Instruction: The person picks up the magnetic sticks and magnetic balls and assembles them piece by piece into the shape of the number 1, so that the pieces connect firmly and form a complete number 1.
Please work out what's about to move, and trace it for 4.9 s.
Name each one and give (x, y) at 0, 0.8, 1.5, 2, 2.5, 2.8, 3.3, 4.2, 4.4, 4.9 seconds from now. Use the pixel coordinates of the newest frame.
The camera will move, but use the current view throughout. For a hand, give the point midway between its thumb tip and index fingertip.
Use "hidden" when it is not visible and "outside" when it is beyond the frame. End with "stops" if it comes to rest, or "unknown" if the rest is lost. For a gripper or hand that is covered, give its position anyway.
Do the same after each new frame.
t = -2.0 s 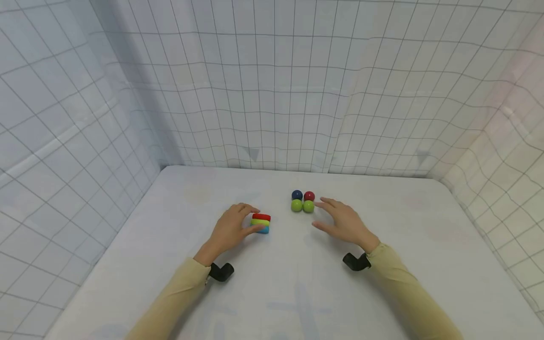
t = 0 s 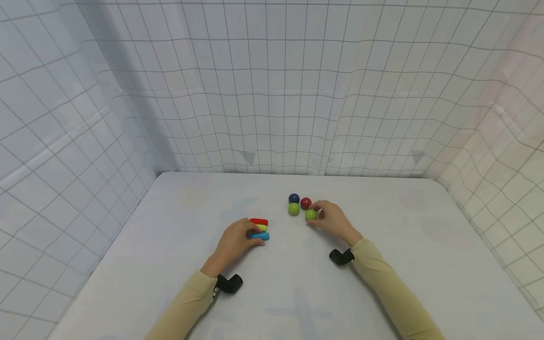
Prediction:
light blue magnetic stick: (260, 236) (271, 235) (281, 232) (284, 231) (287, 230) stops
green magnetic ball: (311, 215) (312, 218) (309, 217) (307, 220) (306, 220) (304, 222) stops
left hand: (253, 239) (266, 238) (275, 234) (278, 232) (280, 231) (283, 232) stops

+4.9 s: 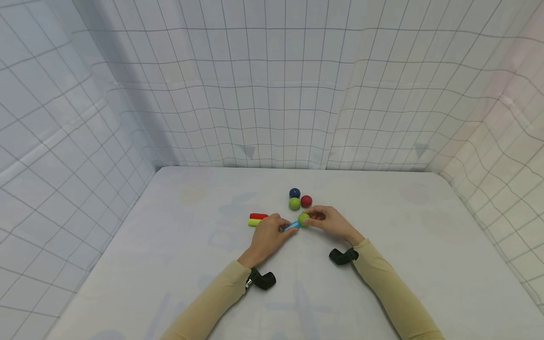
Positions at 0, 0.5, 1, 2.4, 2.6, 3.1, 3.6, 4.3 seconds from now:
left hand: (286, 228) (287, 228) (287, 227) (287, 203) (288, 202) (288, 204) stops

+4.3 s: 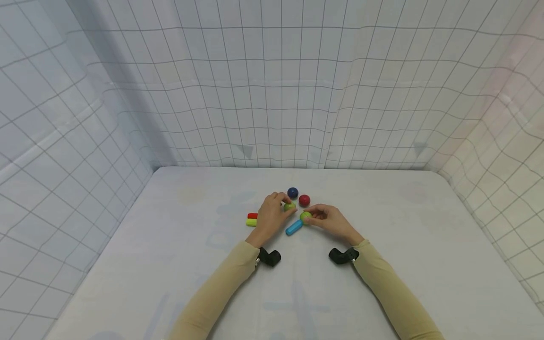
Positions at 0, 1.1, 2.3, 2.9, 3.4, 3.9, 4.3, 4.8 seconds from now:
green magnetic ball: (290, 208) (285, 214) (283, 221) (282, 226) (284, 230) (286, 233) stops
left hand: (284, 207) (278, 213) (276, 221) (276, 226) (277, 232) (279, 235) stops

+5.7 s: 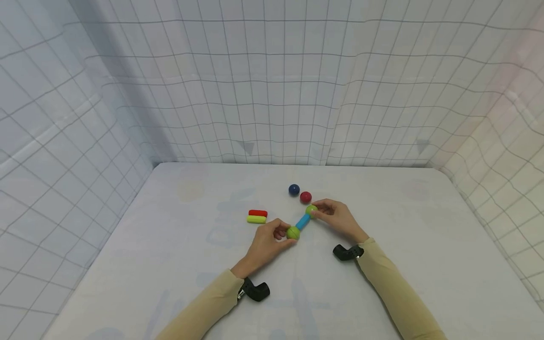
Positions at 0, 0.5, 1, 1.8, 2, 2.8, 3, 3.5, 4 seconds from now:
light blue magnetic stick: (303, 222) (304, 222) (307, 221) (311, 221) (310, 221) (311, 220) (311, 220) (313, 218) (314, 216)
green magnetic ball: (293, 233) (296, 235) (301, 235) (305, 234) (305, 234) (307, 234) (307, 233) (310, 232) (312, 231)
left hand: (285, 235) (288, 237) (293, 237) (297, 236) (297, 236) (298, 235) (298, 235) (296, 236) (285, 230)
right hand: (303, 209) (312, 214) (301, 235) (302, 238) (301, 238) (301, 237) (302, 236) (304, 234) (305, 232)

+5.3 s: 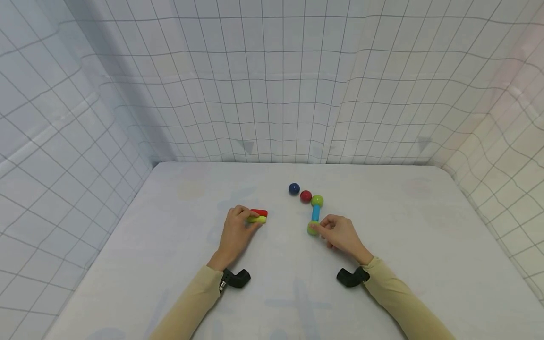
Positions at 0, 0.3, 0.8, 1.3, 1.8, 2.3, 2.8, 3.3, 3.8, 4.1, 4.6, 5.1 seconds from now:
yellow magnetic stick: (258, 219) (258, 220) (265, 225) (268, 228) (276, 231) (288, 233) (293, 235) (301, 239) (306, 241) stops
left hand: (251, 221) (252, 223) (259, 228) (262, 230) (270, 231) (281, 234) (287, 236) (294, 239) (299, 240) stops

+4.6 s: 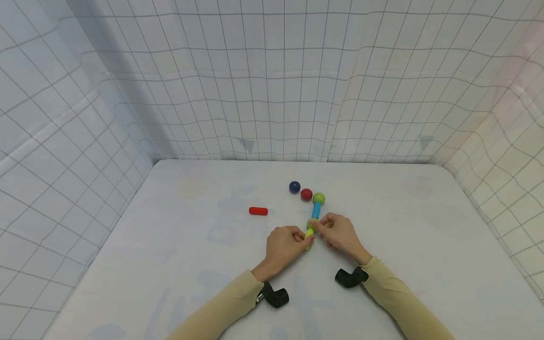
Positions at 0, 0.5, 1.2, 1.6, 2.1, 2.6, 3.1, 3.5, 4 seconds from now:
left hand: (301, 238) (301, 238) (302, 237) (303, 236) (305, 234) (305, 232) (295, 226) (295, 199) (302, 194)

